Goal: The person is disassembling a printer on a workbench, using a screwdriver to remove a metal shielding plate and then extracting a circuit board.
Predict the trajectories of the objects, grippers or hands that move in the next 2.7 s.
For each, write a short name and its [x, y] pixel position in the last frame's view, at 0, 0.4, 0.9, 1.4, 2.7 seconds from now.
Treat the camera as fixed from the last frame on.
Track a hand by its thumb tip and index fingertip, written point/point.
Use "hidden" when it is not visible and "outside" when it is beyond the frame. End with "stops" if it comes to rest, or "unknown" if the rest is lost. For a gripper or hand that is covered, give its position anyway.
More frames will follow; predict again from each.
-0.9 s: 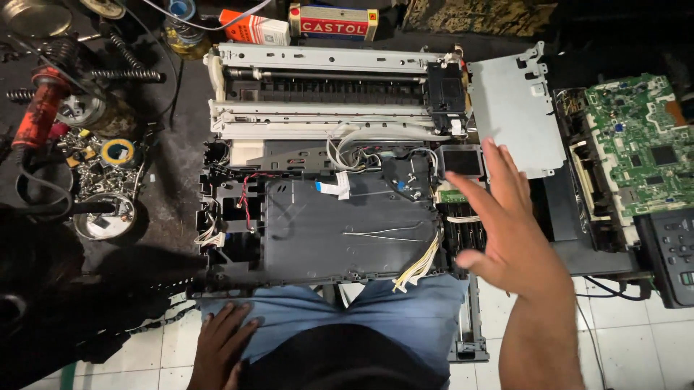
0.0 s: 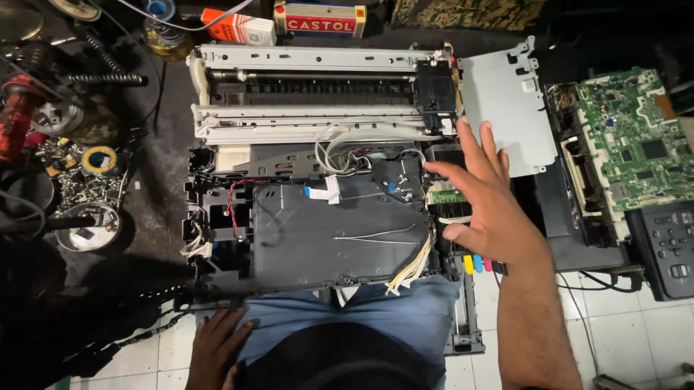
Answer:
right hand: [451, 236]/[423, 167] [513, 221]/[507, 211] [487, 216]/[478, 205] [517, 210]/[520, 208] [517, 159]/[509, 122]

